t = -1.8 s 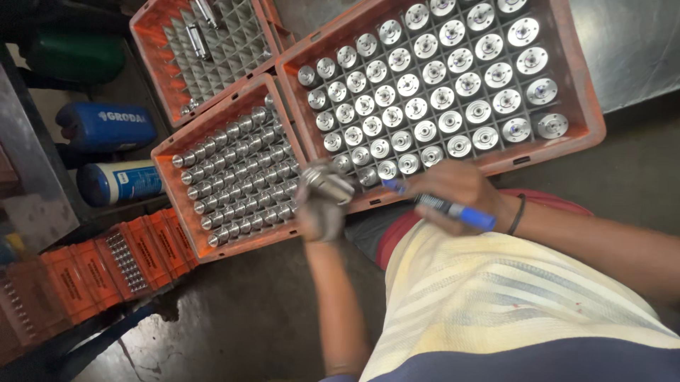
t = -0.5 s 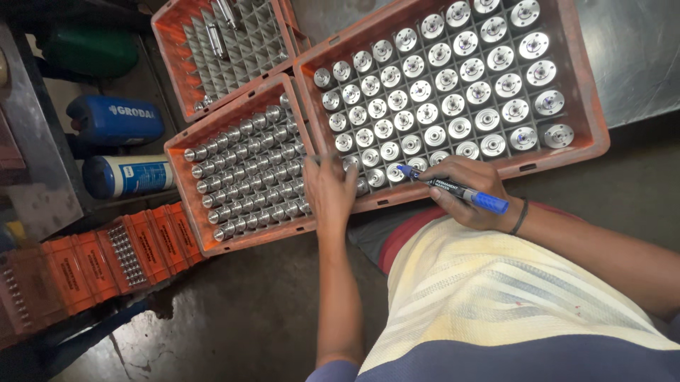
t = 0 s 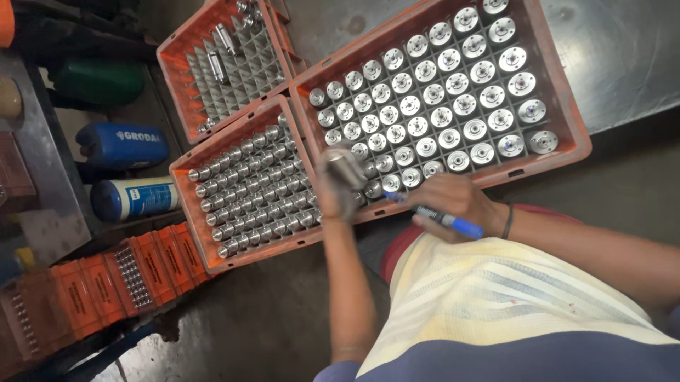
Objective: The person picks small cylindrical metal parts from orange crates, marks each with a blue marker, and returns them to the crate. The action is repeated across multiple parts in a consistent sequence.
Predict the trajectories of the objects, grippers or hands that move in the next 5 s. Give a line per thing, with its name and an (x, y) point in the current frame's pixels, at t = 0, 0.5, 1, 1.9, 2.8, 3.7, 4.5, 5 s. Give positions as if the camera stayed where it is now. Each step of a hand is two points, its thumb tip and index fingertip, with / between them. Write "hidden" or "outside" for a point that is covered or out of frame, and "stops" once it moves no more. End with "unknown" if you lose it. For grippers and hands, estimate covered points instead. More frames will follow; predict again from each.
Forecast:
blue marker: (436, 214) (438, 212) (444, 192) (441, 200) (454, 185) (443, 207) (456, 205) (463, 199)
metal cylinder part: (345, 171) (376, 178) (338, 157) stops
metal cylinder part: (360, 151) (360, 151) (360, 151) (377, 171) hidden (358, 152) stops
metal cylinder part: (376, 141) (376, 141) (376, 141) (376, 141) (369, 144) (385, 164) hidden hidden
metal cylinder part: (396, 134) (396, 134) (396, 134) (396, 134) (396, 134) (396, 134) (388, 144) (403, 161)
left hand: (319, 156)/(340, 144) (372, 157)/(375, 148) (351, 165)/(335, 154) (361, 153)/(376, 146) (381, 148)/(360, 134) (379, 142)/(386, 136) (371, 130)/(390, 118) (401, 138)/(402, 133)
right hand: (419, 208)/(413, 197) (420, 209)/(413, 198) (425, 194)/(418, 182) (419, 210)/(411, 198) (433, 185)/(427, 175) (428, 201)/(421, 188) (443, 197)/(437, 184) (441, 200)/(436, 186)

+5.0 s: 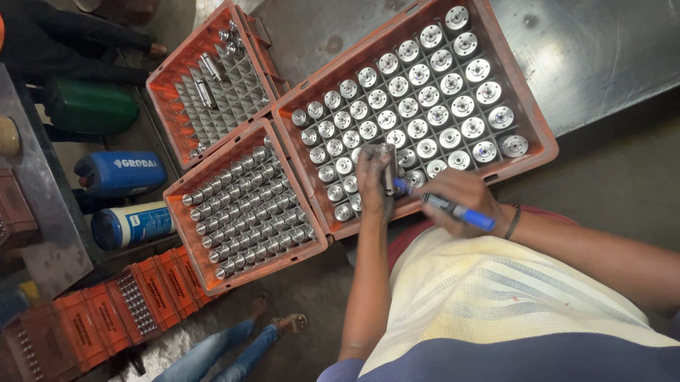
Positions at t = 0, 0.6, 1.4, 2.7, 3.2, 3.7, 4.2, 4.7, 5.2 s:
blue marker: (445, 205) (464, 185) (454, 217) (464, 207) (472, 204) (503, 182) (482, 202) (480, 203) (510, 178)
metal cylinder part: (387, 172) (376, 149) hidden hidden (376, 147) stops
metal cylinder part: (396, 138) (396, 138) (402, 160) hidden hidden hidden hidden hidden hidden
metal cylinder part: (418, 128) (418, 128) (418, 128) (402, 143) (414, 158) (414, 132) hidden hidden hidden
metal cylinder part: (438, 116) (438, 116) (438, 116) (438, 116) (438, 116) (438, 116) (416, 133) (423, 148) (423, 124)
left hand: (382, 150)/(384, 145) (394, 149)/(374, 138) (382, 135)/(408, 134) (385, 123)/(403, 116) (414, 137)/(413, 127) (430, 138)/(412, 125) (403, 117)/(421, 104) (424, 130)/(425, 122) (431, 129)/(421, 109)
right hand: (425, 208)/(418, 194) (444, 184)/(440, 170) (439, 206)/(434, 195) (450, 198)/(445, 185) (451, 202)/(448, 189) (481, 176)/(478, 162) (465, 191)/(464, 178) (463, 198)/(459, 186) (486, 171)/(484, 156)

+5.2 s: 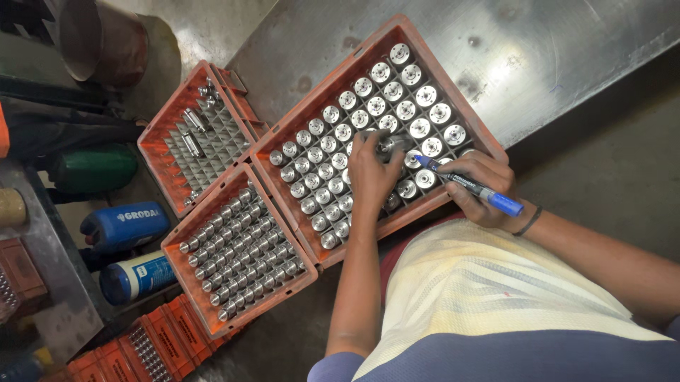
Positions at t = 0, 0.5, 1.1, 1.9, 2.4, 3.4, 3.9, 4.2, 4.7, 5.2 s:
blue marker: (470, 186) (471, 143) (463, 97) (450, 120) (456, 141) (452, 77) (449, 85) (448, 91) (445, 101) (445, 124)
metal cylinder part: (389, 145) (403, 136) hidden hidden hidden hidden hidden hidden hidden hidden
left hand: (397, 149)/(385, 133) (399, 132)/(385, 126) (410, 113)/(387, 109) (359, 107)/(389, 102) (384, 103)/(387, 100) (388, 91)/(373, 85) (381, 81)/(369, 76) (380, 80)/(374, 72) (377, 117)/(361, 107) (366, 149)/(357, 145)
right hand: (447, 182)/(444, 169) (449, 142)/(444, 131) (441, 102)/(435, 93) (431, 137)/(423, 126) (440, 139)/(431, 129) (422, 77)/(416, 69) unknown

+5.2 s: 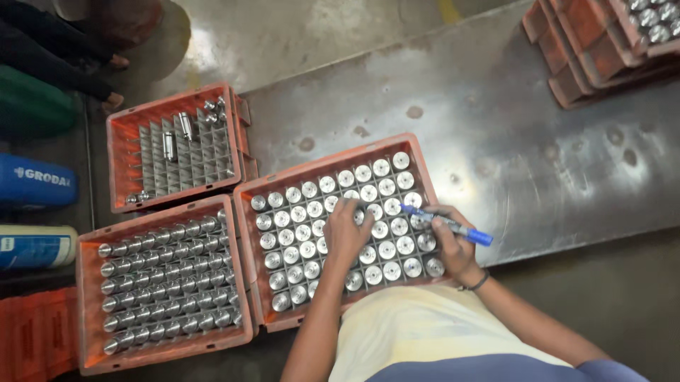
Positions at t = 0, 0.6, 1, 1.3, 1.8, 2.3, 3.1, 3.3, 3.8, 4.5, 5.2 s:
blue marker: (446, 223) (442, 229) (404, 251) (399, 265) (425, 246) (424, 240) (423, 244) (402, 255) (405, 264) (410, 251) (397, 264)
metal cylinder part: (369, 193) (352, 197) (362, 215) (358, 228) (359, 201) stops
metal cylinder part: (362, 173) (362, 173) (362, 173) (362, 173) (362, 173) (362, 173) (339, 195) (349, 227) (355, 233) (356, 183) (356, 183)
metal cylinder part: (345, 178) (345, 178) (345, 178) (345, 178) (345, 178) (345, 178) (345, 178) (345, 178) (345, 178) (339, 191) (342, 232)
left hand: (371, 215)/(364, 209) (361, 201)/(347, 190) (348, 196)/(360, 194) (361, 207)/(358, 203) (366, 206)/(357, 190) (373, 207)/(363, 200) (316, 189)/(327, 179) (335, 211)/(354, 210) (353, 222)/(355, 214) (345, 200)/(327, 188) (323, 217)/(343, 214)
right hand: (435, 219)/(426, 211) (428, 223)/(421, 214) (388, 254)/(385, 242) (385, 266)/(382, 255) (409, 244)/(407, 232) (410, 236)/(407, 226) (408, 238)/(404, 228) (387, 255)/(385, 244) (388, 263)/(384, 251) (394, 248)/(393, 238) (378, 263)/(376, 254)

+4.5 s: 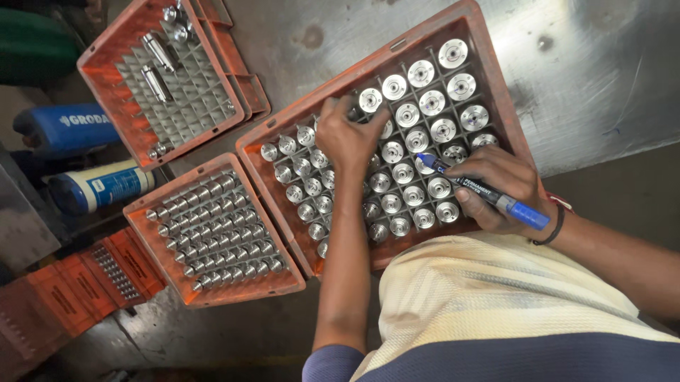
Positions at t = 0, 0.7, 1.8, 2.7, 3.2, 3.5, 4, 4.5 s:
blue marker: (482, 190) (463, 220) (469, 208) (446, 228) (453, 217) (439, 241) (453, 236) (461, 222)
metal cylinder part: (370, 100) (382, 163) (367, 106) stops
metal cylinder part: (349, 113) (349, 113) (324, 141) (342, 150) (343, 119) stops
metal cylinder part: (359, 139) (359, 139) hidden hidden (349, 149) (352, 174) (377, 181) (358, 141)
left hand: (381, 110)/(353, 97) (354, 145)/(380, 133) (328, 147)/(311, 130) (355, 142)/(341, 137) (361, 153)/(338, 142) (324, 156)/(355, 148) (366, 168)/(371, 157) (375, 149)/(344, 129)
right hand: (458, 189)/(454, 171) (436, 219)/(431, 207) (439, 206)/(433, 189) (424, 227)/(416, 213) (430, 218)/(425, 199) (419, 237)/(415, 227) (430, 237)/(422, 221) (436, 222)/(430, 204)

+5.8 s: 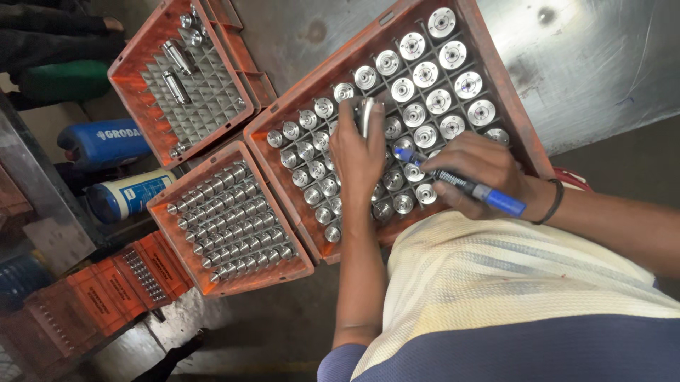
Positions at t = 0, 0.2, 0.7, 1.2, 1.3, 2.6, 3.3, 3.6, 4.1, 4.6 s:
blue marker: (460, 183) (466, 171) (455, 191) (451, 198) (454, 189) (437, 192) (446, 176) (437, 183) (424, 197) (432, 177)
metal cylinder part: (368, 117) (379, 106) stops
metal cylinder part: (391, 127) (391, 127) (367, 139) (383, 146) (380, 146) (388, 126) stops
metal cylinder part: hidden hidden hidden hidden hidden (370, 154) (371, 133) stops
metal cylinder part: hidden hidden hidden hidden hidden hidden (352, 145) (328, 154) (362, 159) (348, 144)
left hand: (374, 109)/(364, 105) (376, 121)/(364, 110) (338, 132)/(350, 106) (376, 129)/(371, 117) (370, 132)/(377, 121) (353, 140)/(360, 125) (370, 153)/(344, 146) (324, 166)/(320, 137) (350, 140)/(351, 130) (356, 151)/(337, 135)
right hand: (436, 184)/(430, 167) (441, 173)/(438, 155) (432, 190)/(426, 175) (430, 202)/(421, 189) (434, 190)/(426, 176) (419, 194)/(407, 185) (423, 179)/(416, 167) (416, 185)/(406, 174) (408, 203)/(398, 192) (410, 181)/(402, 170)

